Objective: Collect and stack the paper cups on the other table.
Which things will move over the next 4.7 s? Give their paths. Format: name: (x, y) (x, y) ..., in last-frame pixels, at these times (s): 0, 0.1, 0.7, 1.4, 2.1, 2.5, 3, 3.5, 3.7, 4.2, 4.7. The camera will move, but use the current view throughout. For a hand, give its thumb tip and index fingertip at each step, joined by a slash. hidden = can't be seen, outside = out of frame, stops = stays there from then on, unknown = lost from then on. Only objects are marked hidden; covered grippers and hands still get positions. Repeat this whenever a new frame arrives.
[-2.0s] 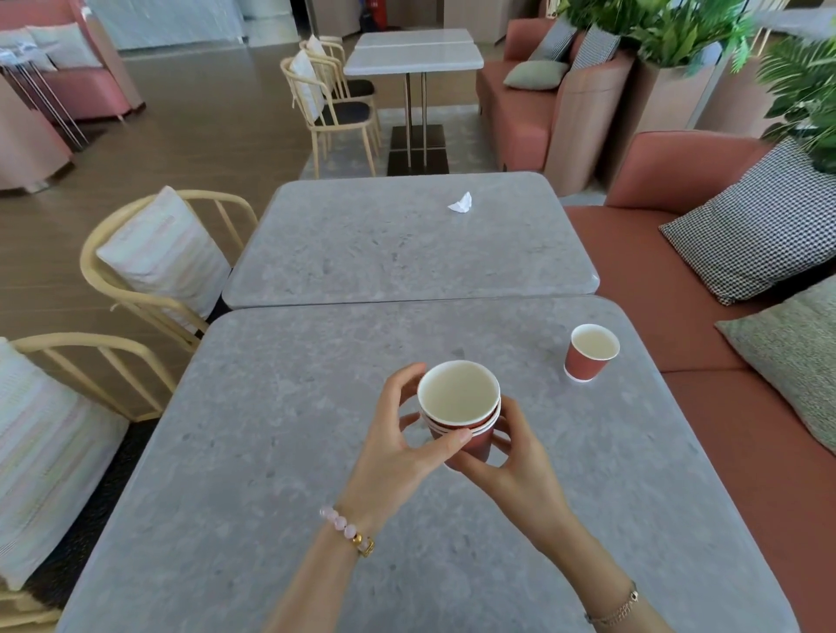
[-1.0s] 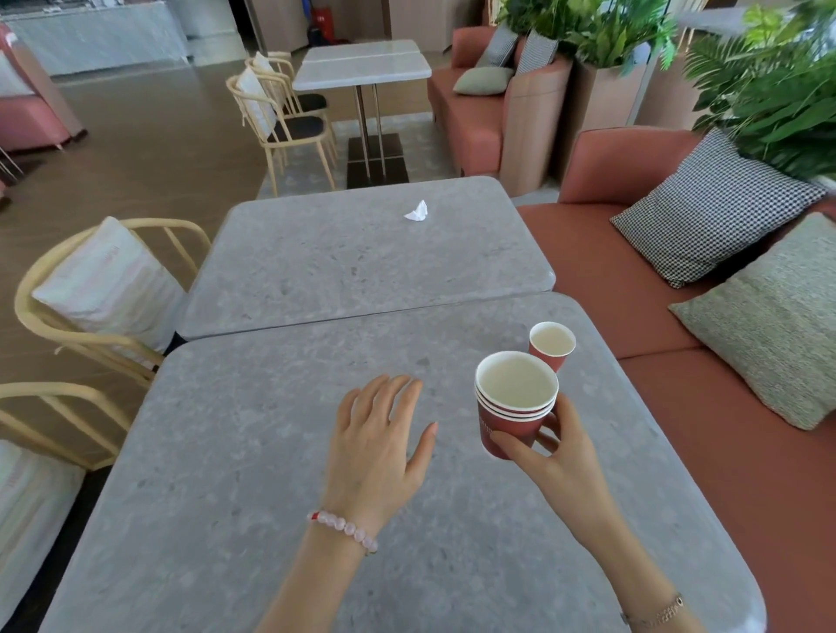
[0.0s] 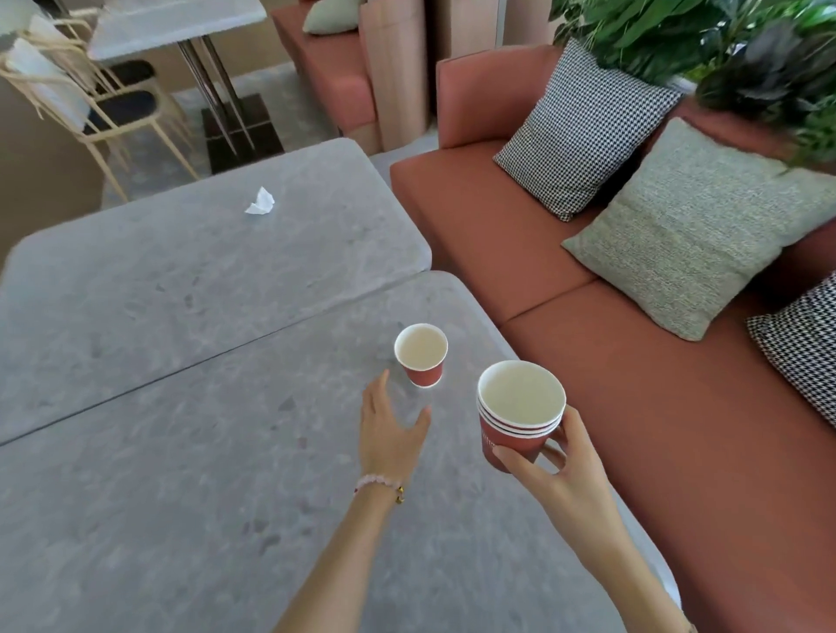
stack of red paper cups: (519, 418) (527, 412) (532, 411) (436, 455) (323, 572) (293, 588) (293, 567) (233, 623) outside outside hidden
single red paper cup: (422, 355) (422, 355) (420, 352) (328, 367) (240, 544) (217, 585) (280, 521) (219, 574) (155, 619) outside hidden
left hand: (429, 408)/(387, 371) (441, 395)/(384, 362) (451, 361)/(410, 343) (363, 401)/(308, 349) (285, 600)/(235, 499) outside/(194, 524) outside/(95, 555) outside/(19, 624) outside unknown
right hand: (493, 454)/(525, 401) (501, 450)/(533, 396) (508, 446)/(538, 398) (413, 497)/(445, 439) (289, 597)/(322, 510) (259, 621)/(295, 521) (269, 623)/(302, 523) outside/(241, 587) outside/(183, 624) outside unknown

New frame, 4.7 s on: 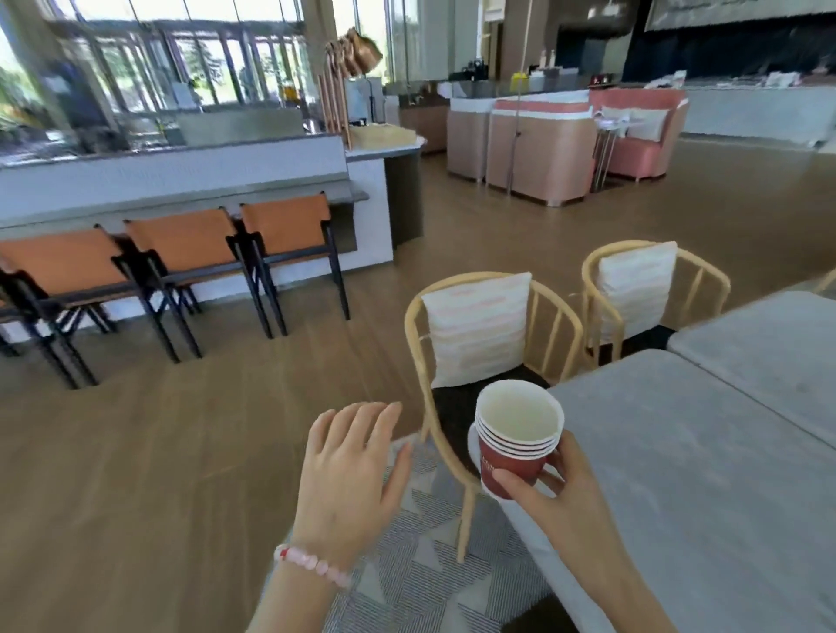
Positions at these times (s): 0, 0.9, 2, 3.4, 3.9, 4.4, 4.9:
stack of red paper cups: (516, 449) (303, 296) (337, 192) (495, 155) (555, 156) (639, 158) (723, 162)
single red paper cup: (520, 414) (304, 278) (341, 182) (501, 149) (563, 151) (648, 152) (735, 156)
left hand: (406, 440)/(396, 416) (239, 291)/(237, 286) (306, 183)/(306, 179) (480, 148)/(485, 149) (544, 146)/(551, 147) (629, 144)/(637, 146) (719, 146)/(731, 151)
right hand: (493, 475)/(526, 428) (293, 314)/(306, 285) (329, 199)/(342, 187) (489, 160)/(498, 152) (548, 159)/(561, 154) (630, 160)/(645, 157) (714, 166)/(727, 160)

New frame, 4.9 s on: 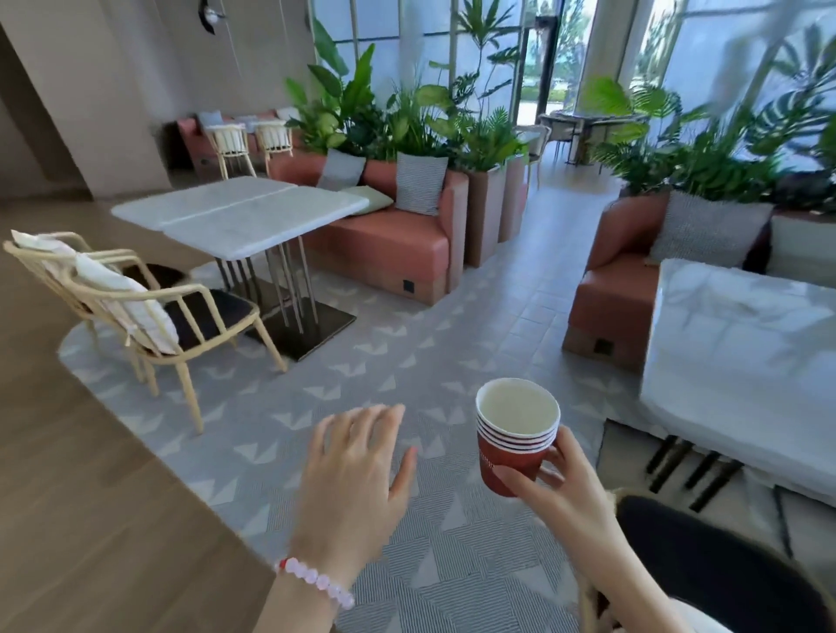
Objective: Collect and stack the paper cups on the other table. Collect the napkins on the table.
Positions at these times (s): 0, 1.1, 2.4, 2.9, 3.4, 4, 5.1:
stack of red paper cups: (515, 446) (627, 240) (756, 236) (768, 249) (769, 254) (762, 260) (757, 256)
single red paper cup: (517, 410) (638, 227) (776, 230) (789, 246) (789, 253) (781, 260) (776, 254)
crumpled white napkin: hidden (754, 302) (754, 302) (754, 302) (754, 302) (756, 302) (783, 264)
left hand: (412, 446)/(397, 419) (589, 224)/(587, 225) (727, 227)/(737, 224) (749, 237)/(758, 243) (743, 271)/(753, 271) (746, 296)/(767, 300) (777, 260)/(785, 258)
right hand: (493, 477)/(517, 433) (609, 247)/(633, 235) (739, 238)/(764, 235) (752, 250)/(777, 248) (755, 255)/(780, 253) (750, 259)/(773, 262) (747, 255)/(768, 257)

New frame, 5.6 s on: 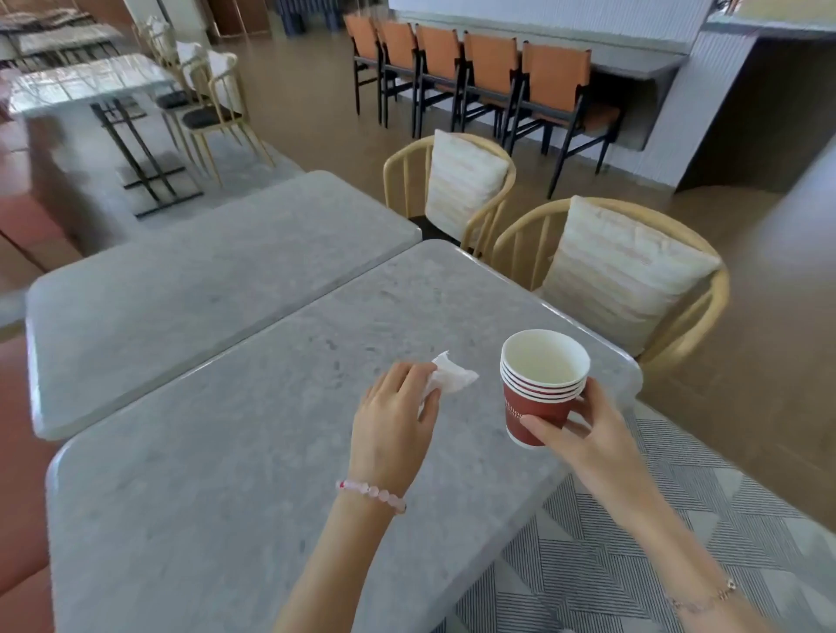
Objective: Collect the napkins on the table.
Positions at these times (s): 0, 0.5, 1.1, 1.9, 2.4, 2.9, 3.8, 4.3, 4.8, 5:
stack of red paper cups: (541, 397) outside outside outside outside outside outside outside outside outside
single red paper cup: (545, 360) outside outside outside outside outside outside outside outside outside
crumpled white napkin: (448, 376) (770, 343) outside outside outside outside outside outside outside outside
left hand: (432, 394)/(434, 378) (750, 356)/(762, 336) outside outside outside outside outside outside outside outside
right hand: (520, 423)/(545, 374) outside outside outside outside outside outside outside outside outside

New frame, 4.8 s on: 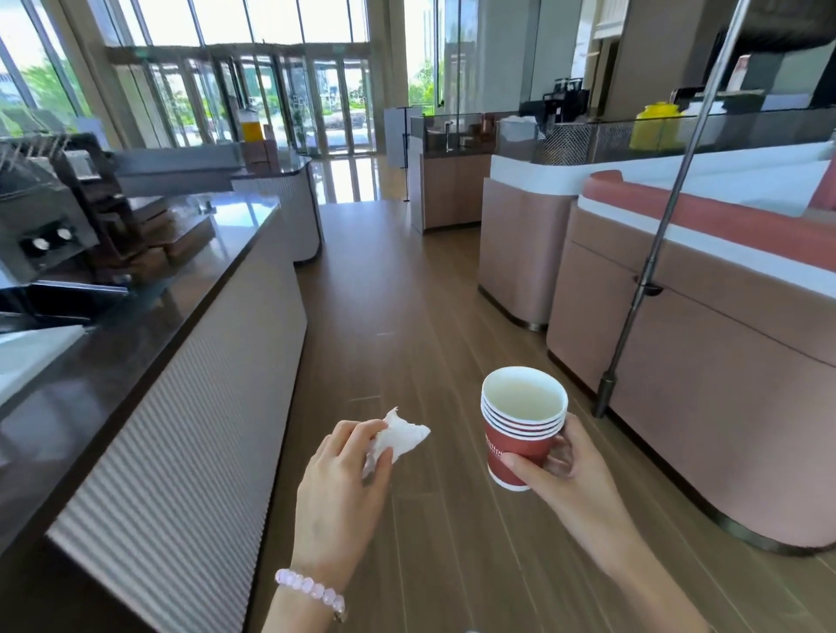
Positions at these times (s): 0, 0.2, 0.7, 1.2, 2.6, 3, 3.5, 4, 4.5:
stack of red paper cups: (521, 436) (489, 337) (463, 249) (434, 205) (416, 165) (420, 161) (433, 152) (449, 149) (473, 148)
single red paper cup: (525, 397) (492, 310) (464, 234) (436, 194) (418, 159) (421, 156) (434, 147) (452, 144) (476, 144)
crumpled white napkin: (398, 436) (406, 337) (414, 244) (402, 202) (398, 165) (403, 161) (418, 150) (438, 146) (465, 145)
left hand: (387, 451)/(386, 429) (398, 348)/(397, 334) (408, 250)/(408, 242) (398, 207)/(399, 201) (396, 167)/(396, 164) (400, 163)/(401, 160) (416, 152)/(416, 149) (435, 147)/(436, 145) (462, 147)/(463, 144)
right hand: (503, 466)/(523, 412) (477, 356)/(491, 321) (455, 261)/(463, 241) (428, 212)/(436, 200) (413, 169)/(417, 163) (416, 165)/(420, 159) (429, 155)/(433, 150) (446, 152)/(451, 147) (469, 150)/(475, 147)

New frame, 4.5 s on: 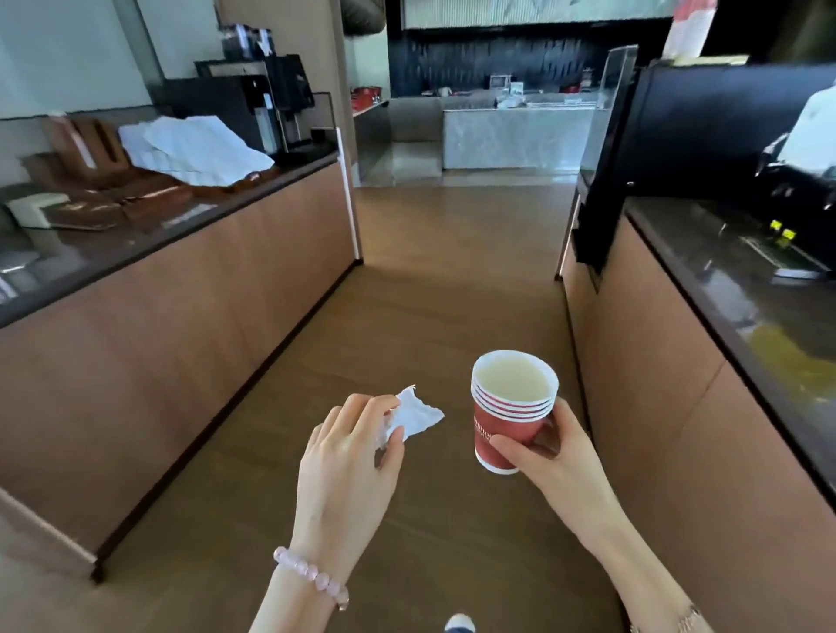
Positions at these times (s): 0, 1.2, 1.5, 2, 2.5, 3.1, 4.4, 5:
stack of red paper cups: (511, 419) (749, 303) (809, 340) outside outside outside outside outside
single red paper cup: (515, 380) (779, 289) outside outside outside outside outside outside
crumpled white napkin: (413, 415) (697, 233) (746, 244) (823, 284) outside outside outside outside
left hand: (391, 440)/(395, 416) (685, 281)/(698, 269) (738, 300)/(752, 289) (805, 341)/(821, 331) (833, 366)/outside (817, 373)/outside outside outside
right hand: (492, 446)/(512, 400) (716, 302)/(770, 300) (769, 338)/outside outside outside outside outside outside

